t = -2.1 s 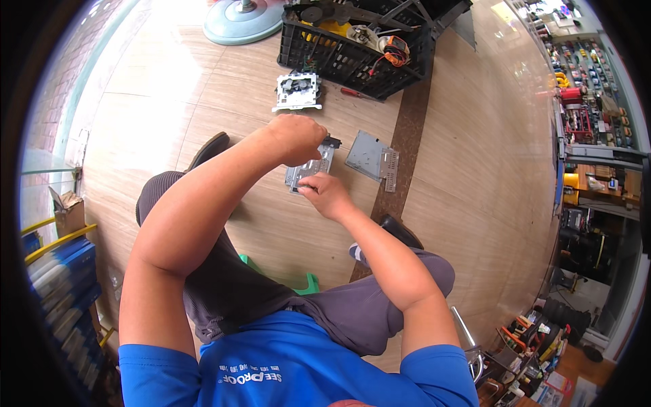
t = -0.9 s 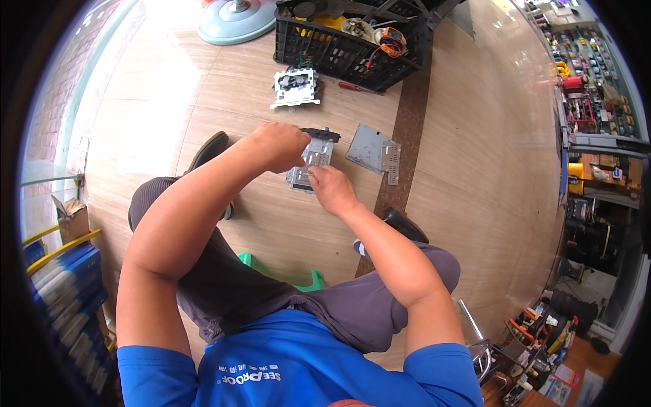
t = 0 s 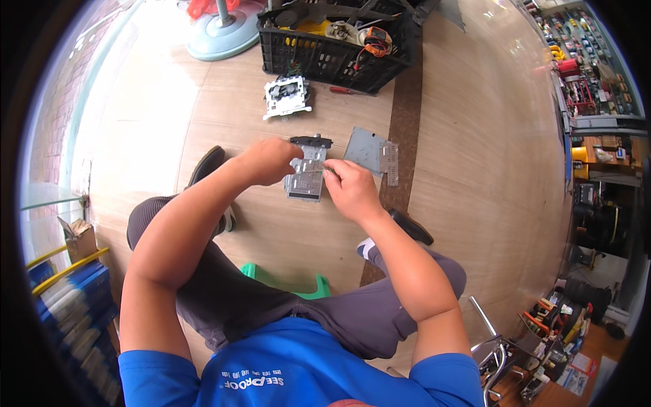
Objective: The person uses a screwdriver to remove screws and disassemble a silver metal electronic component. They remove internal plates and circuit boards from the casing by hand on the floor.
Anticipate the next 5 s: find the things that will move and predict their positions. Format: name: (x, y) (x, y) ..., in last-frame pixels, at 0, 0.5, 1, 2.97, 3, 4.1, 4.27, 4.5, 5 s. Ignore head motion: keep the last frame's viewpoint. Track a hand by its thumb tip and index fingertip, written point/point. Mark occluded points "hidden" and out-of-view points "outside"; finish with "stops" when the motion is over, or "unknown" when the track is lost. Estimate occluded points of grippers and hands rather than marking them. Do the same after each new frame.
green-handled screwdriver: (321, 169) (331, 161) (336, 151) (396, 139) (396, 143) hidden hidden hidden hidden
left hand: (290, 171)/(296, 160) (299, 167)/(302, 155) (303, 154)/(302, 152) (338, 132)/(333, 134) (339, 131)/(335, 132) (297, 150)/(296, 141) (302, 150)/(299, 142) (295, 154)/(291, 147) (292, 167)/(289, 164)
right hand: (327, 172)/(326, 166) (344, 165)/(342, 157) (349, 155)/(353, 147) (385, 136)/(388, 135) (387, 141)/(390, 140) (365, 166)/(368, 163) (370, 161)/(370, 156) (352, 172)/(348, 168) (339, 165)/(338, 162)

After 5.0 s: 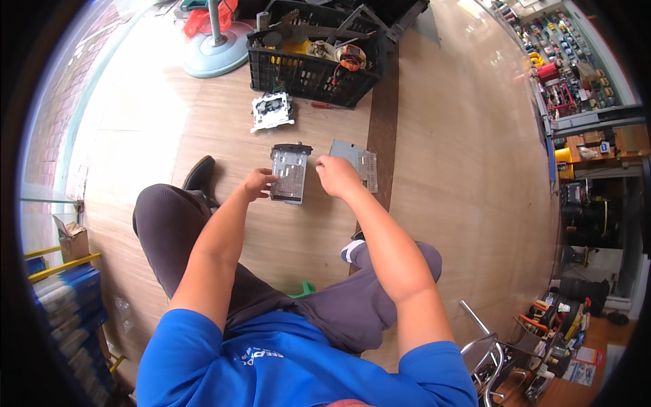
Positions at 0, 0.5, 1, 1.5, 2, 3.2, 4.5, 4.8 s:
perforated silver inner metal plate: (289, 182) (292, 181) (290, 180) (300, 161) (325, 140) (352, 133) (367, 171) (367, 171)
left hand: (278, 175)/(275, 174) (286, 182)/(290, 179) (285, 183)/(290, 179) (266, 152)/(259, 151) (311, 146)/(312, 142) (303, 185)/(301, 169) (275, 174)/(276, 159) (280, 166)/(275, 154)
right hand: (319, 168)/(319, 166) (311, 185)/(314, 184) (291, 194)/(301, 189) (302, 172)/(303, 174) (324, 155)/(331, 150) (357, 144)/(357, 148) (362, 187)/(358, 187) (365, 183)/(363, 182)

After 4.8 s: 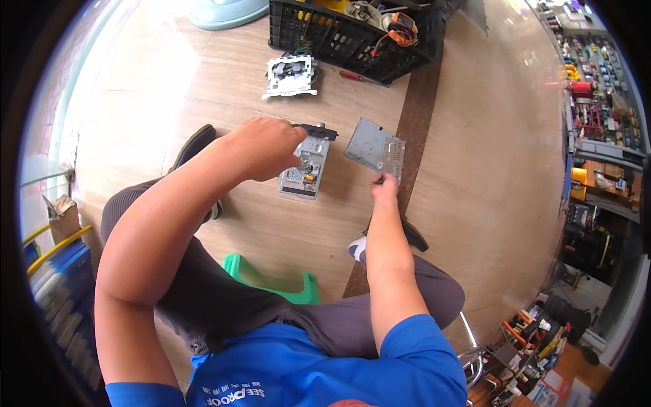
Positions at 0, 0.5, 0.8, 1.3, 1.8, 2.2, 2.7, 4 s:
green-handled screwdriver: (378, 180) hidden hidden hidden hidden hidden hidden (345, 143)
silver car stereo casing with circuit board: (307, 162) (303, 171) (291, 189) (311, 194) (319, 175) (315, 173) stops
left hand: (295, 161)/(289, 143) (316, 152)/(309, 132) (313, 152)/(301, 132) (307, 148)/(303, 133) (304, 149)/(299, 127) (293, 156)/(286, 137) (311, 162)/(305, 140) (340, 156)/(334, 162)
right hand: (385, 171)/(384, 170) (328, 154)/(329, 153) (293, 154)/(309, 146) (316, 150)/(335, 139) (349, 164)/(353, 160) (342, 171)/(350, 165) (388, 157)/(390, 148) outside

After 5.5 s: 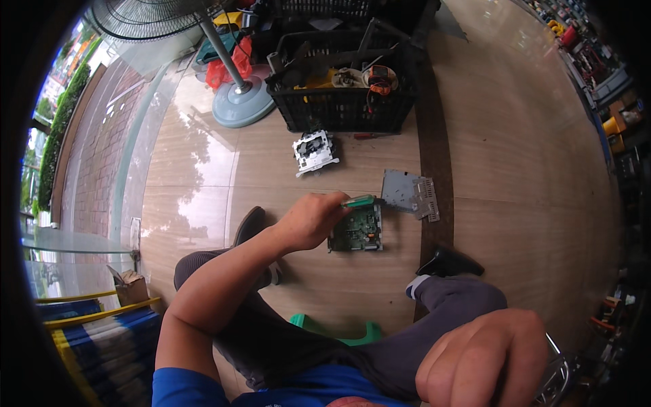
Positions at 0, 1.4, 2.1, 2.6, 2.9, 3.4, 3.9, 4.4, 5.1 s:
green-handled screwdriver: (356, 202) (359, 204) (360, 205) (365, 206) (370, 207) (372, 206) (374, 207) (356, 206) (358, 206)
left hand: (347, 208)/(338, 210) (348, 214)/(343, 208) (347, 213)/(347, 205) (348, 213)/(347, 207) (351, 215)/(349, 207) (353, 217)/(351, 208) (355, 214)/(354, 207) (342, 212)/(340, 207) (344, 211)/(342, 207)
right hand: outside (532, 405)/outside outside outside outside outside outside (517, 390)/outside (551, 375)/(533, 398)

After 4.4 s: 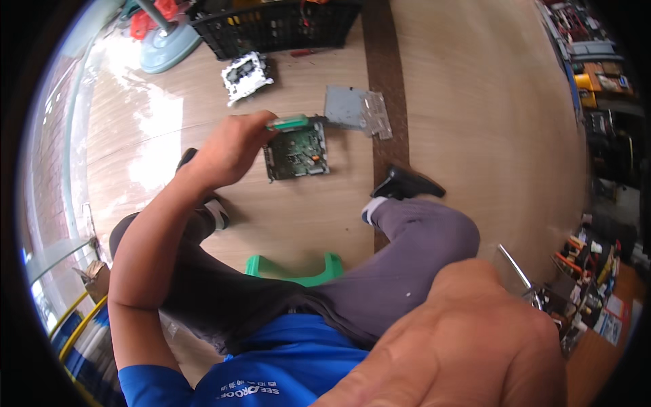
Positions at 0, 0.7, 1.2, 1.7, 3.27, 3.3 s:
green-handled screwdriver: (288, 123) (292, 123) (297, 123) stops
right hand: outside (560, 394)/outside (548, 405)/outside unknown

